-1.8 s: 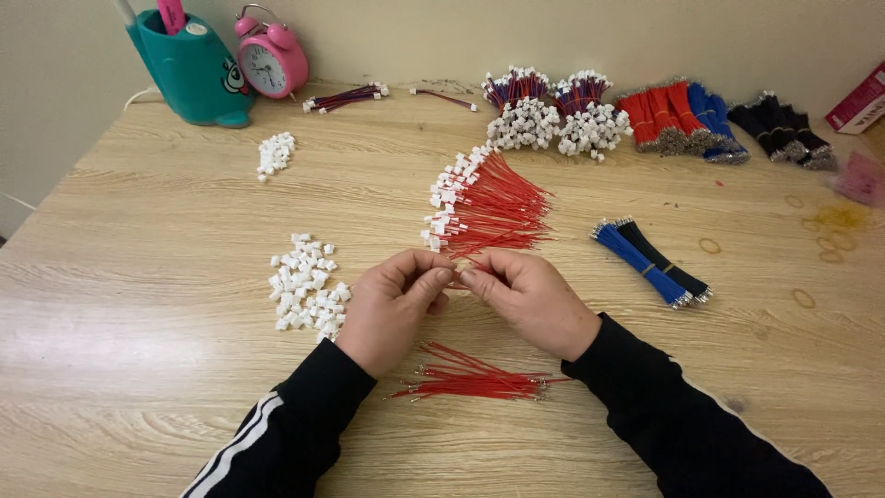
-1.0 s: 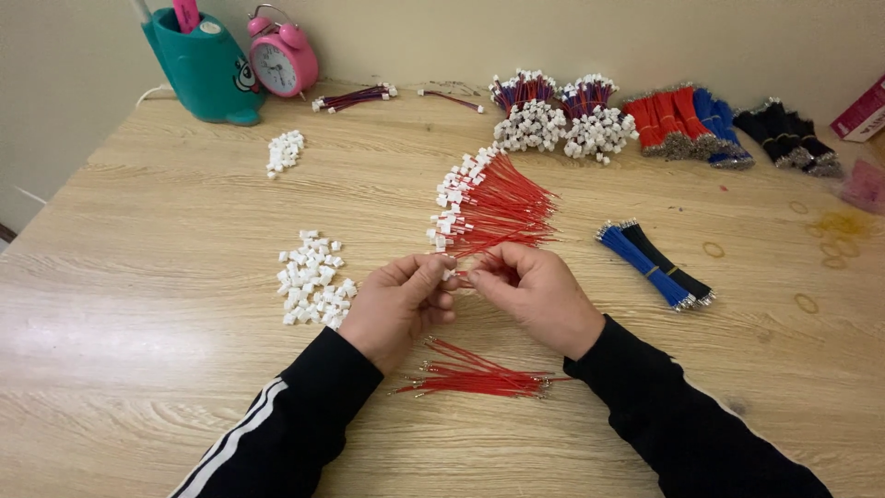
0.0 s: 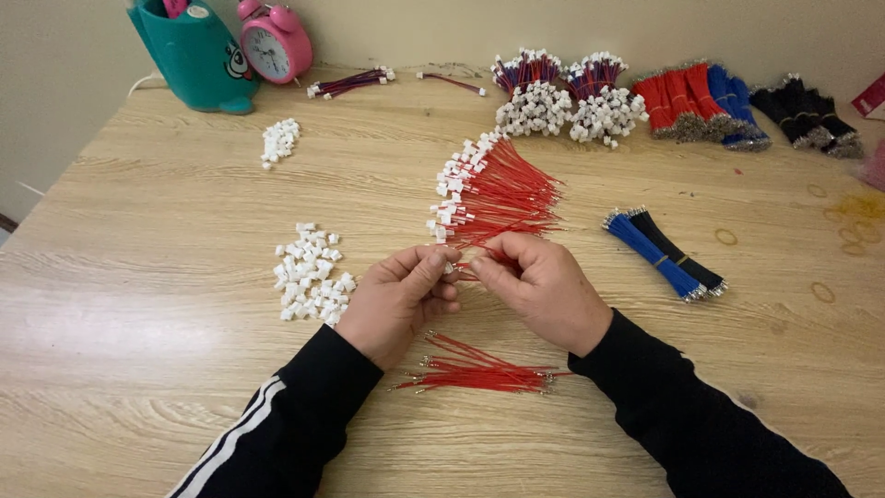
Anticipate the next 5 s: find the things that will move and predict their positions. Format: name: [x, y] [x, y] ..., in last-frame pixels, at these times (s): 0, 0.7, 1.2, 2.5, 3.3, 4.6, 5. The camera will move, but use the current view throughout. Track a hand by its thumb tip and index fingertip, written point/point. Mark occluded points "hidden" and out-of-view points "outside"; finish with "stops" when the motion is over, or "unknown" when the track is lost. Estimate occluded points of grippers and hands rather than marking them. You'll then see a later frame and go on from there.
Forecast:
white plastic connector: hidden hidden hidden hidden [357, 274] [459, 274] [452, 268]
left hand: [440, 253]/[458, 256] [448, 256]/[459, 262] [452, 253]/[463, 260] [355, 284]/[354, 274] [351, 281]/[353, 270] [456, 274]/[460, 271] [443, 266]/[453, 257]

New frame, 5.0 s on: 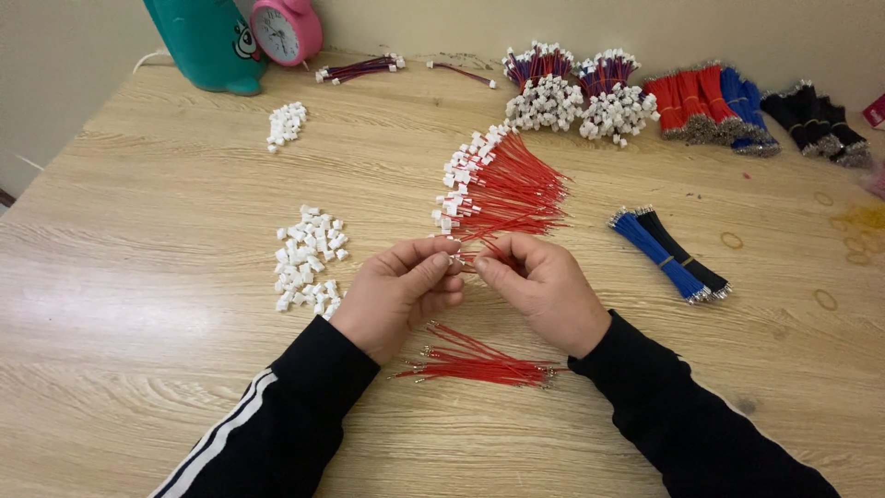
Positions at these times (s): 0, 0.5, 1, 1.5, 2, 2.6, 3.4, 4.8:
left hand: [445, 256]/[455, 247] [445, 259]/[447, 247] [447, 266]/[451, 248] [456, 268]/[456, 251] [387, 231]/[397, 199] [363, 298]/[351, 287] [455, 264]/[453, 243] [442, 267]/[451, 250]

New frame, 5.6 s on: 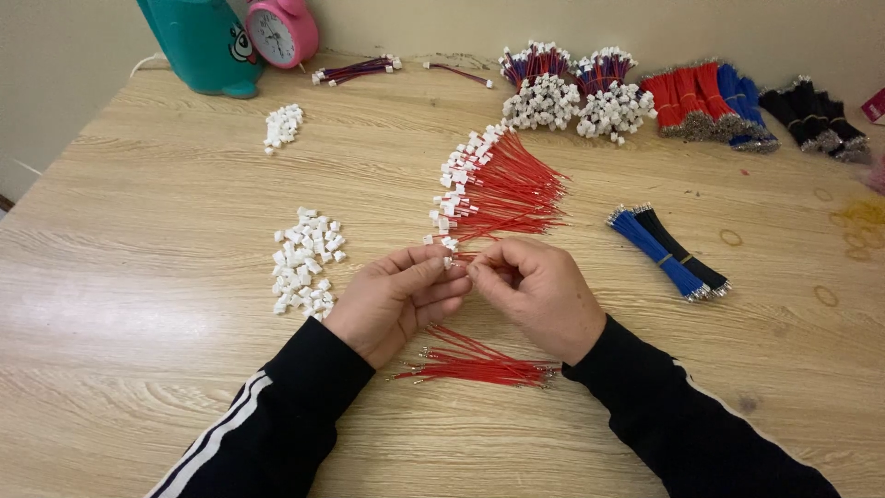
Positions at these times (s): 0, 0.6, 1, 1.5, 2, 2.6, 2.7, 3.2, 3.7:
small bunch of red wires: [470, 260] [475, 261] [474, 264] [487, 240] [478, 255] [471, 266] [474, 263] [472, 269] [475, 274]
white plastic connector: hidden hidden hidden hidden hidden [402, 272] [431, 266] [445, 271] [450, 277]
left hand: [441, 261]/[450, 255] [442, 264]/[451, 260] [449, 266]/[456, 261] [379, 247]/[374, 213] [342, 341]/[338, 339] [398, 273]/[402, 267] [423, 262]/[426, 249] [440, 274]/[447, 260] [441, 276]/[449, 265]
right hand: [475, 270]/[475, 274] [474, 276]/[481, 280] [467, 277]/[475, 279] [497, 241]/[486, 236] [485, 254]/[486, 253] [469, 267]/[463, 263] [473, 268]/[468, 266] [472, 273]/[470, 270] [471, 277]/[471, 277]

